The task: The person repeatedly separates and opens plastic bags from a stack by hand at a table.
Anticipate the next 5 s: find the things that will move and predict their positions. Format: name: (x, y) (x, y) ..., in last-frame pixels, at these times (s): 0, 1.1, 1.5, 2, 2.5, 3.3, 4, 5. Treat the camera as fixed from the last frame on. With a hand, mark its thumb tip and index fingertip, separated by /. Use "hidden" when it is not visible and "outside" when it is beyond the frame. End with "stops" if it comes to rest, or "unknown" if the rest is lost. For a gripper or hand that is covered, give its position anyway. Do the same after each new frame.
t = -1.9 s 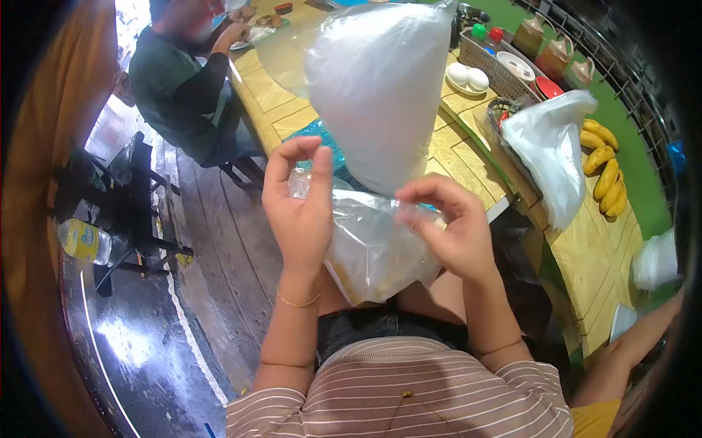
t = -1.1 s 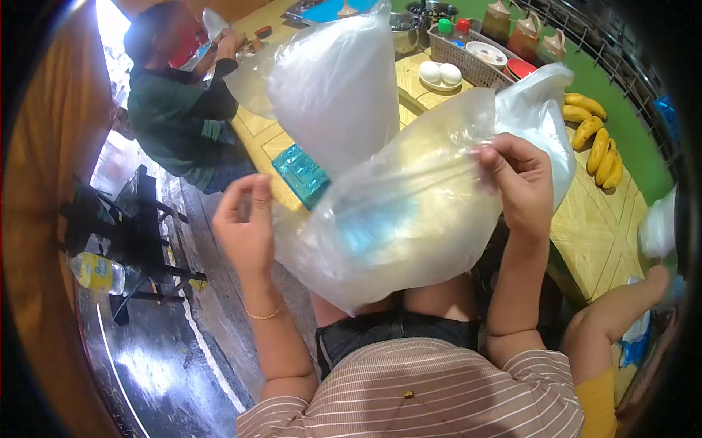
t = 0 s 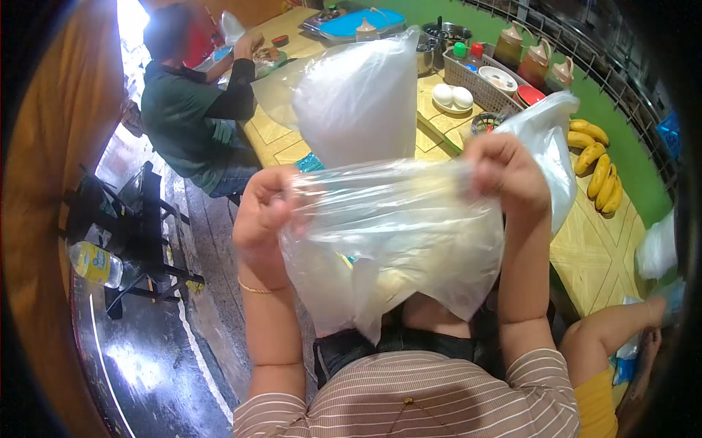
clear plastic bag: (397, 235) (372, 123) (373, 128) (358, 117) stops
clear plastic bag: hidden (353, 303) (355, 307) (366, 281) (374, 248) (392, 264) (413, 291) (366, 288)
left hand: (266, 197)/(294, 208) (350, 204)/(357, 198) (382, 224)/(384, 219) (360, 223)/(354, 184) (333, 203)/(333, 198) (321, 216)/(321, 217) (424, 233)/(418, 205) (258, 284)/(280, 289)
right hand: (479, 174)/(461, 172) (415, 175)/(402, 167) (415, 185)/(409, 178) (372, 237)/(371, 214) (429, 199)/(425, 205) (442, 240)/(449, 238) (436, 216)/(437, 218) (478, 245)/(472, 252)

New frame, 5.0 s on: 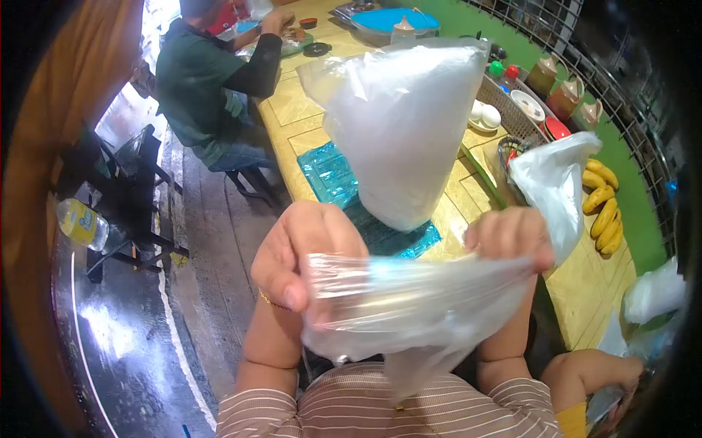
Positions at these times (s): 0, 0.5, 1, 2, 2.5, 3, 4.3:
clear plastic bag: (417, 312) (481, 131) (413, 130) (414, 120) (422, 100) stops
left hand: (292, 297)/(313, 303) (313, 79)/(328, 74) (351, 177)/(359, 177) (346, 145)/(359, 131) (329, 165)/(328, 150) (517, 188)/(524, 167) (591, 140)/(594, 139)
right hand: (513, 276)/(501, 279) (495, 77)/(481, 87) (438, 168)/(424, 167) (457, 128)/(423, 126) (508, 185)/(516, 180) (544, 219)/(547, 216) (551, 220)/(552, 219)

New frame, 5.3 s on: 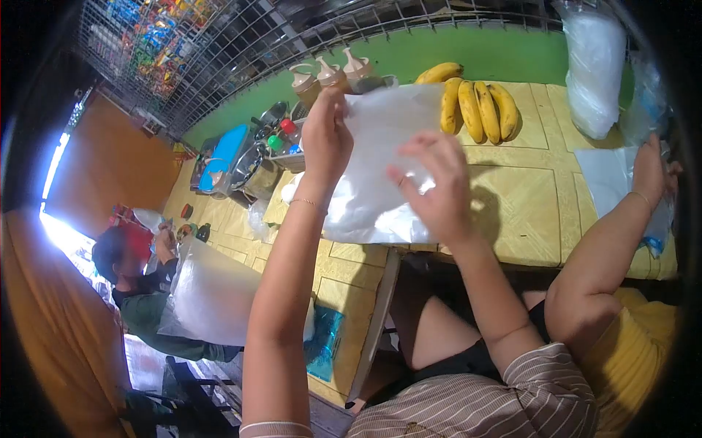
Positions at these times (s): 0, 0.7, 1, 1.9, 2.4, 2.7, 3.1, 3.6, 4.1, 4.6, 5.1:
clear plastic bag: hidden hidden hidden (216, 358) (214, 280) (231, 291) (228, 303) (204, 326) stops
small bunch of flat clear plastic bags: (384, 159) (326, 335) (290, 373) (241, 407) (293, 376) (312, 377) (318, 396) (296, 399) (280, 407) (292, 397) (271, 405)
left hand: (335, 114)/(345, 102) (303, 269)/(292, 246) (254, 330)/(247, 320) (168, 345)/(178, 344) (223, 320)/(228, 314) (255, 333)/(261, 327) (282, 345)/(285, 336) (262, 360)/(265, 354) (267, 377)/(254, 357) (270, 364)/(269, 360) (239, 375)/(249, 375)
right hand: (387, 186)/(403, 155) (342, 239)/(348, 240) (268, 323)/(281, 321) (205, 285)/(211, 286) (251, 254)/(246, 260) (289, 281)/(284, 284) (298, 292)/(292, 291) (279, 328)/(282, 320) (276, 367)/(274, 357) (279, 356)/(277, 355) (296, 386)/(288, 368)

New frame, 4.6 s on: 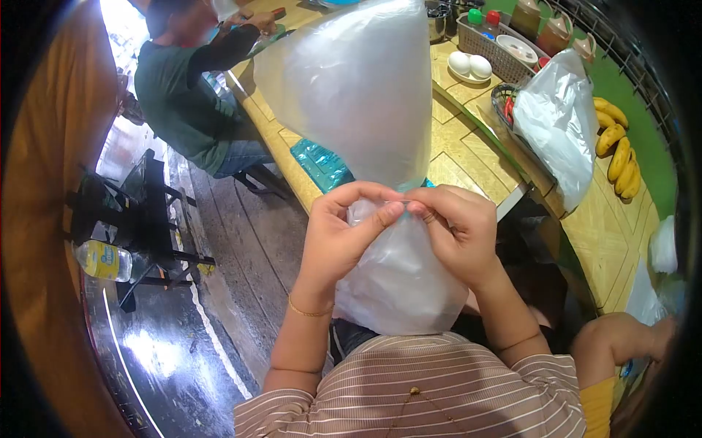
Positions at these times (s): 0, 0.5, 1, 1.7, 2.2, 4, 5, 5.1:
clear plastic bag: hidden (417, 272) (471, 186) (384, 76) (382, 94) hidden hidden hidden
small bunch of flat clear plastic bags: (397, 274) (389, 278) (384, 292) (374, 244) (392, 267) hidden (346, 235) (348, 247)
left hand: (401, 209)/(398, 202) (365, 200)/(368, 208) (337, 207)/(341, 209) (335, 145)/(353, 142) (368, 183)/(381, 175) unknown
right hand: (418, 206)/(415, 203) (458, 265)/(441, 231) (543, 44)/(517, 54) (411, 109)/(410, 109) (433, 142)/(418, 135) (393, 97)/(388, 89) (393, 117)/(384, 116) (397, 120)/(390, 118)

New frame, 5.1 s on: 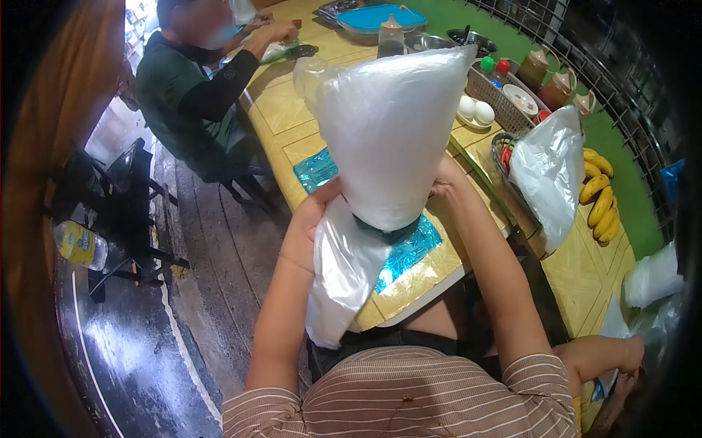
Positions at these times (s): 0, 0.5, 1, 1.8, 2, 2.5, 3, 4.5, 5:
clear plastic bag: (393, 131) (404, 154) (402, 158) (402, 158) (402, 158) (402, 158) (402, 158) hidden hidden
clear plastic bag: hidden hidden hidden hidden hidden (403, 367) (481, 314) (410, 153) (401, 161)
clear plastic bag: hidden hidden hidden hidden hidden hidden hidden (368, 349) (418, 369)
small bunch of flat clear plastic bags: (346, 272) (351, 303) (369, 346) (398, 349) (400, 355) (359, 385) (336, 359) hidden (330, 335)
left hand: (344, 182)/(363, 174) (355, 208)/(359, 203) (402, 264)/(389, 246) (433, 300)/(425, 298) (424, 325)/(414, 323) (356, 332)/(366, 327) (380, 334)/(381, 324) (398, 253)/(402, 253) (394, 273)/(392, 268)
right hand: (404, 155)/(397, 152) (428, 190)/(424, 185) (391, 307)/(405, 270) (435, 312)/(448, 305) (445, 315)/(451, 299) (494, 332)/(488, 314) (572, 134)/(548, 141) (435, 225)/(430, 206) (408, 280)/(417, 257)

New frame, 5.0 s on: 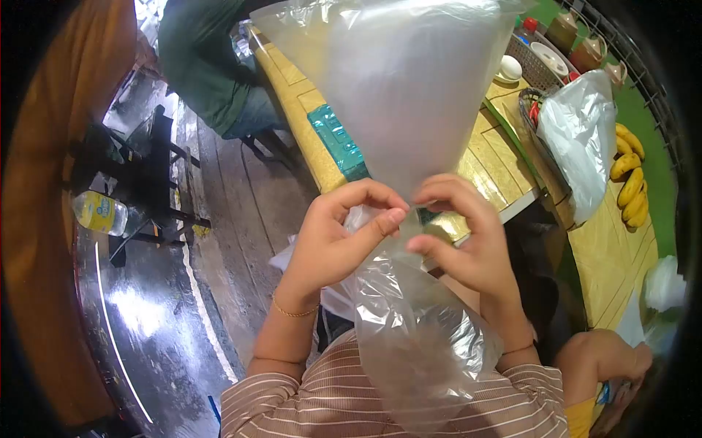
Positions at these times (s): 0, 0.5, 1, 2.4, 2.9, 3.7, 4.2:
clear plastic bag: (417, 334) (422, 317) (421, 311) (415, 81) (413, 96) (407, 85) (407, 85)
small bunch of flat clear plastic bags: (324, 285) (340, 290) hidden (392, 254) (382, 275) (390, 270) (405, 283)
left hand: (401, 216)/(399, 211) (403, 222)/(398, 210) (379, 207)/(399, 229) (363, 152)/(383, 150) (397, 201)/(401, 195) (409, 223)/(405, 200) (413, 237)/(411, 245)
right hand: (417, 227)/(429, 200) (435, 212)/(436, 216) (514, 230)/(474, 248) (456, 144)/(439, 143) (459, 164)/(456, 154) (416, 223)/(418, 220) (449, 208)/(455, 211)

